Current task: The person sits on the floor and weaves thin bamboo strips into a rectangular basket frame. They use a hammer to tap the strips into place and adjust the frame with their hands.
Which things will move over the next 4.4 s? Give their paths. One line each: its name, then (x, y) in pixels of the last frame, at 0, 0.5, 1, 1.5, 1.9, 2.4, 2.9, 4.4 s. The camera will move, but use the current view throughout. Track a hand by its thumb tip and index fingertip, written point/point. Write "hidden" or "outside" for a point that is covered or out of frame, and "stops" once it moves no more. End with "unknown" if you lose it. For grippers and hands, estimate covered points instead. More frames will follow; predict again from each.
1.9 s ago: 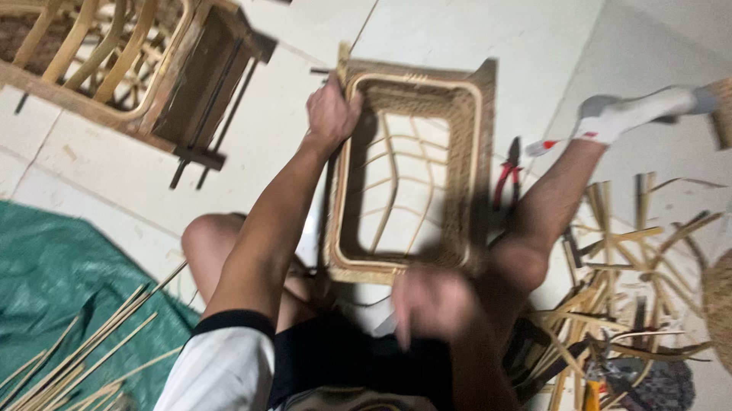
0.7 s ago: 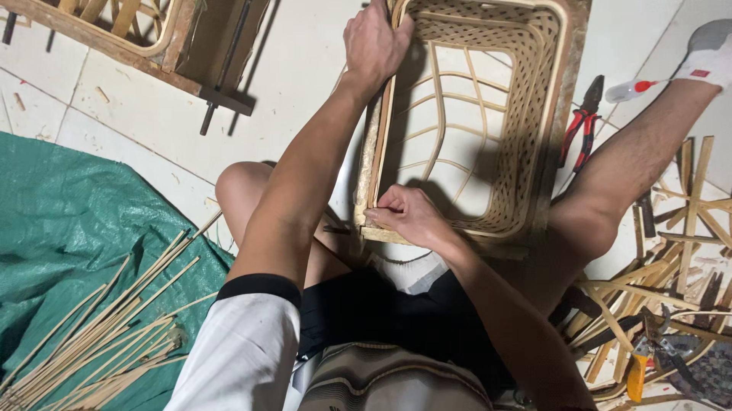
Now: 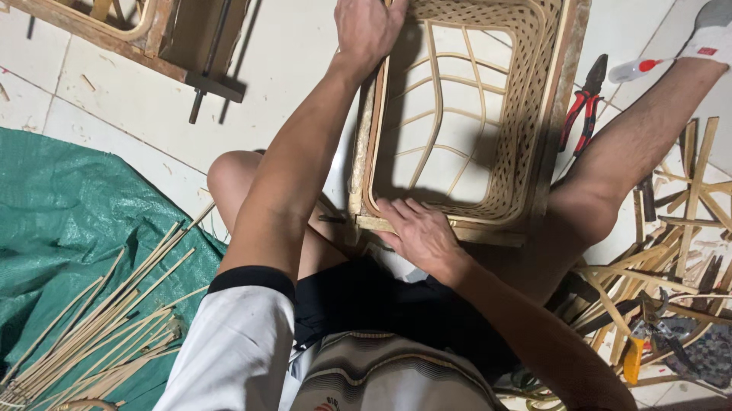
rectangular woven basket in wooden frame: (463, 114) (462, 114) (462, 112) (461, 112) (462, 111) (460, 116) (457, 118) (427, 116)
left hand: outside/(382, 5) (397, 8)/outside (396, 9)/outside (396, 9)/outside (393, 8)/outside (391, 12)/outside (392, 15)/outside outside
right hand: (377, 234)/(382, 199) (470, 118)/(476, 85) outside outside outside outside outside (620, 169)/(636, 154)

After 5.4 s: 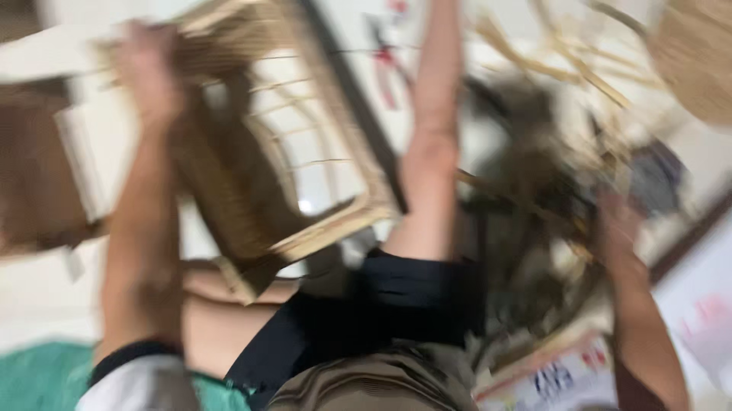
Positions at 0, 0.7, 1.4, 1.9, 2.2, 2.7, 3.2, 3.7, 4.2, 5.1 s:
rectangular woven basket in wooden frame: (269, 131) (284, 129) (275, 128) (277, 130) (287, 131) (276, 135) (268, 143) stops
yellow and black handled shears: (592, 223) (612, 204) (252, 94) (236, 89) (236, 82) (433, 165) (585, 230) (548, 232) stops
thin bamboo rim strip: hidden (252, 13) (239, 11) (241, 16) (244, 20) (248, 27) (242, 24) (235, 29) (238, 24) (252, 34)
long flat bamboo scrap strip: hidden hidden (534, 207) (534, 207) (534, 207) (534, 207) (534, 207) (555, 200) (429, 92) (429, 92)
left hand: (169, 63)/(171, 43) (203, 52)/(208, 25) (204, 54)/(201, 19) (202, 55)/(206, 22) (217, 64)/(218, 36) (191, 62)/(210, 24) (214, 50)/(209, 40) (214, 56)/(198, 52) (216, 59)/(201, 50) (227, 71)/(219, 64)
right hand: (594, 223)/(600, 183) (551, 223)/(558, 206) (266, 114)/(267, 101) (250, 103)/(255, 92) (249, 99)/(255, 93) (413, 125)/(425, 113) (577, 221)/(626, 230) (599, 195)/(612, 197) (247, 57)/(249, 64) (236, 40)/(250, 48)

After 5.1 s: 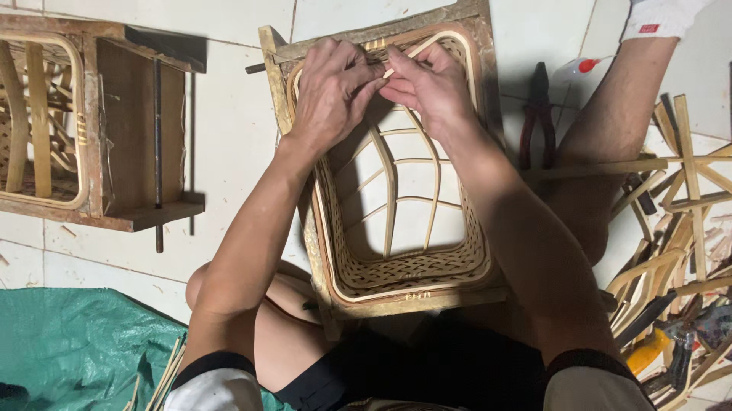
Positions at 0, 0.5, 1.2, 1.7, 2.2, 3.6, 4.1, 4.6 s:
rectangular woven basket in wooden frame: (389, 166) (389, 167) (395, 168) (378, 162) (373, 170) (370, 169) (371, 166) (383, 169)
thin bamboo rim strip: (417, 50) (417, 52) (414, 46) (356, 53) (381, 52) (373, 50) (384, 46) (362, 41)
left hand: (381, 84)/(375, 74) (387, 88)/(375, 74) (388, 83)/(371, 77) (351, 78)/(337, 71) (362, 89)/(349, 83) (357, 85)/(336, 84) (358, 80)/(346, 72) (329, 81)/(327, 75)
right hand: (395, 51)/(401, 60) (394, 51)/(401, 65) (455, 57)/(469, 37) (494, 207)/(521, 165) (419, 38)/(415, 38) (386, 46)/(380, 54) (376, 39)/(370, 54) (488, 171)/(483, 162)

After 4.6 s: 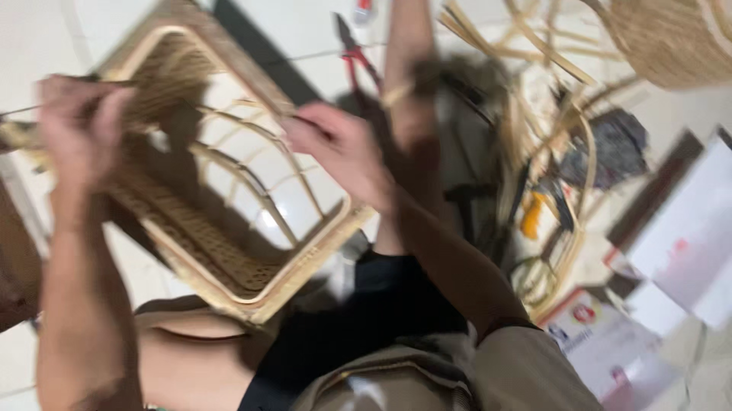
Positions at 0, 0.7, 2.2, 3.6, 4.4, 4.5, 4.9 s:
rectangular woven basket in wooden frame: (217, 166) (238, 165) (232, 153) (233, 162) stops
yellow and black handled shears: (544, 199) (537, 210) (179, 118) (517, 230) stops
thin bamboo rim strip: (140, 55) (156, 59) (156, 43) (163, 50) (180, 55) stops
left hand: (126, 104)/(120, 99) (131, 96)/(129, 88) (134, 75)/(128, 63) (158, 84)/(133, 81) (168, 100)/(153, 89) stops
right hand: (302, 129)/(301, 123) (528, 212)/(552, 203) (202, 130)/(190, 108) (461, 124)/(477, 104) (168, 66)/(182, 73) stops

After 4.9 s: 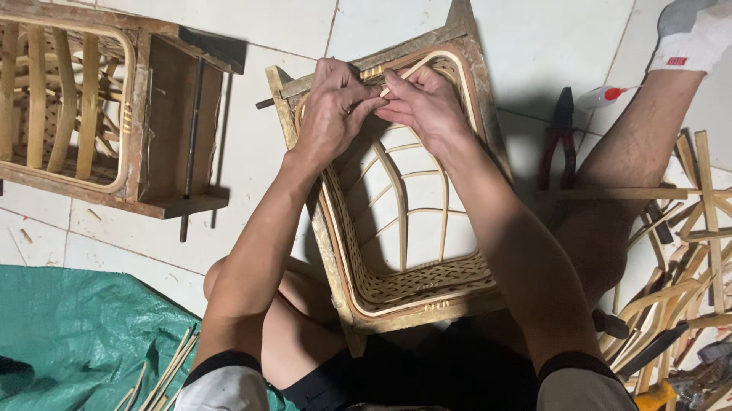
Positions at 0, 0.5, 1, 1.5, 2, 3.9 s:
left hand: (381, 105)/(375, 91) (383, 105)/(369, 101) (382, 95)/(374, 82) (355, 90)/(346, 92) (361, 95)/(354, 90) (352, 90)/(345, 86)
right hand: (391, 74)/(393, 81) (386, 90)/(396, 98) (449, 67)/(455, 45) (479, 305)/(468, 265) (498, 259)/(499, 254) (368, 307)/(373, 298)

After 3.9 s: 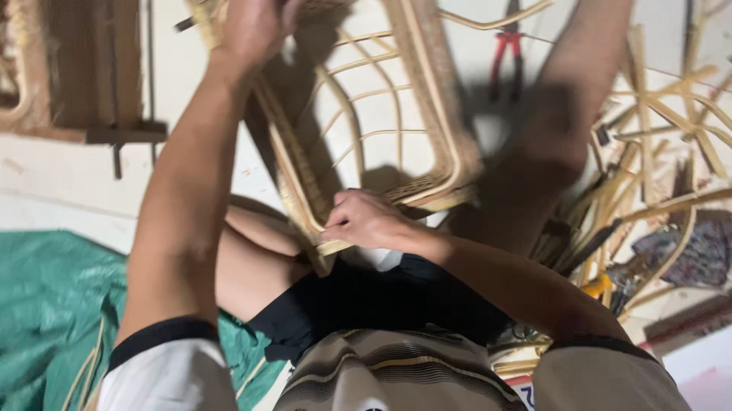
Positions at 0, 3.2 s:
right hand: (328, 238)/(334, 230) (540, 205)/(538, 183)

